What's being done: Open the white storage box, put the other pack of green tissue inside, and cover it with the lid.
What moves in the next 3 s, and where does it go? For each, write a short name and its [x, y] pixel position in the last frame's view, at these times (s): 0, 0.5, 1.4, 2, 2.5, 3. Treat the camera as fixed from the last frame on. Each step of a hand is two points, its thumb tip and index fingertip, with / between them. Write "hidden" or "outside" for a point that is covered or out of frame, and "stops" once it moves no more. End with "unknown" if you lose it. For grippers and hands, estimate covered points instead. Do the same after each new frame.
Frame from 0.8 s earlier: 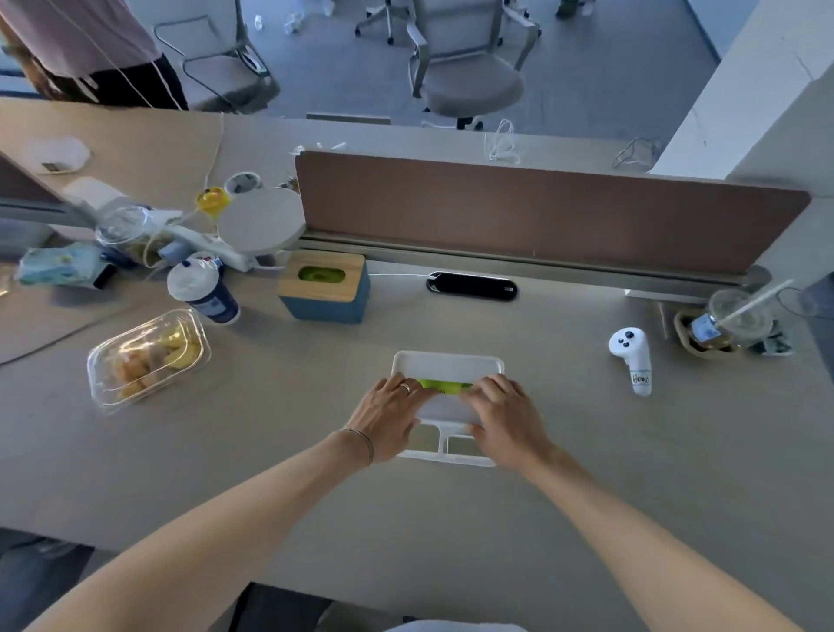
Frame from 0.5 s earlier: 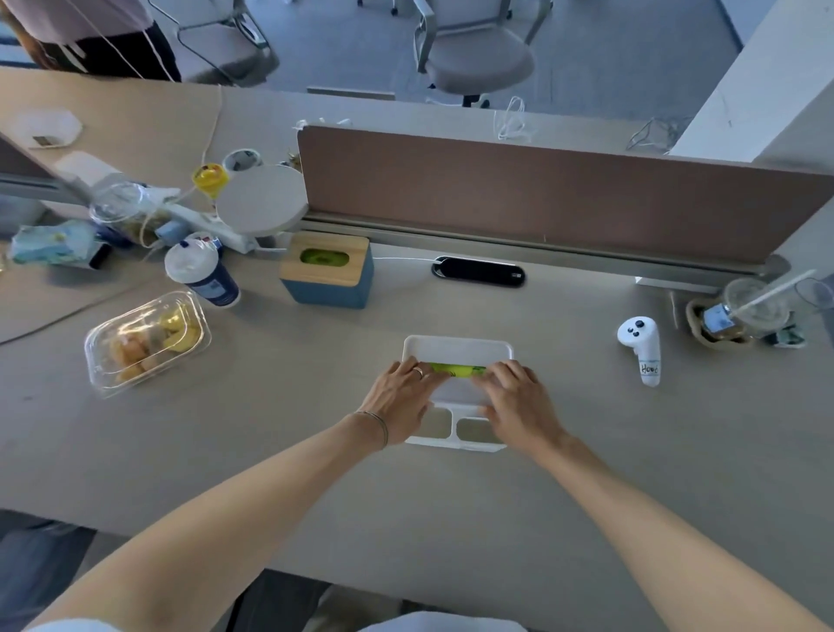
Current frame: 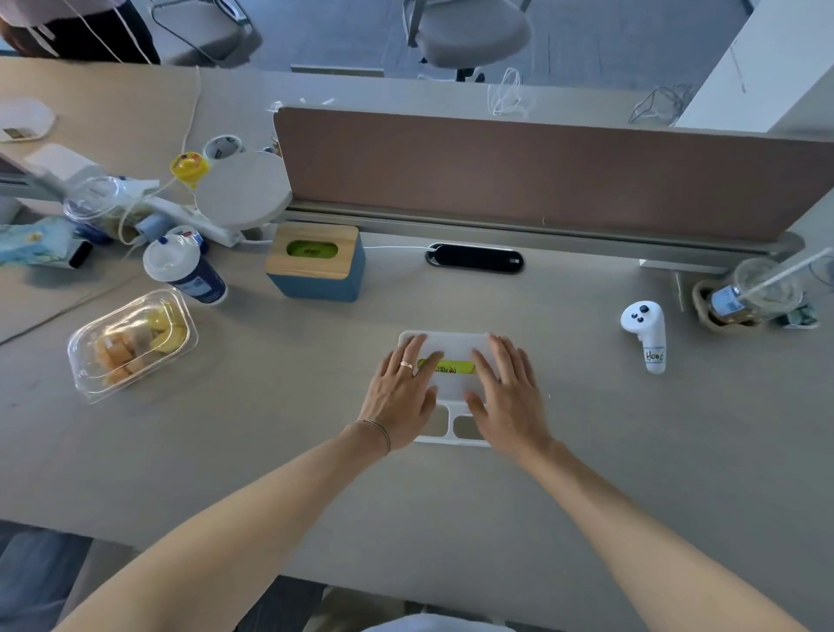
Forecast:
white storage box: [451, 399] [451, 399] [451, 399] [447, 346] [430, 306] [414, 289]
white slotted box lid: [451, 366] [452, 367] [455, 366] [444, 316] [425, 276] [409, 258]
left hand: [431, 388]/[435, 354] [440, 387]/[429, 342] [451, 390]/[444, 351] [419, 321]/[399, 294] [415, 313]/[413, 275] [394, 294]/[407, 264]
right hand: [472, 393]/[479, 354] [461, 381]/[485, 341] [463, 387]/[478, 350] [467, 339]/[487, 320] [445, 302]/[470, 272] [430, 283]/[462, 255]

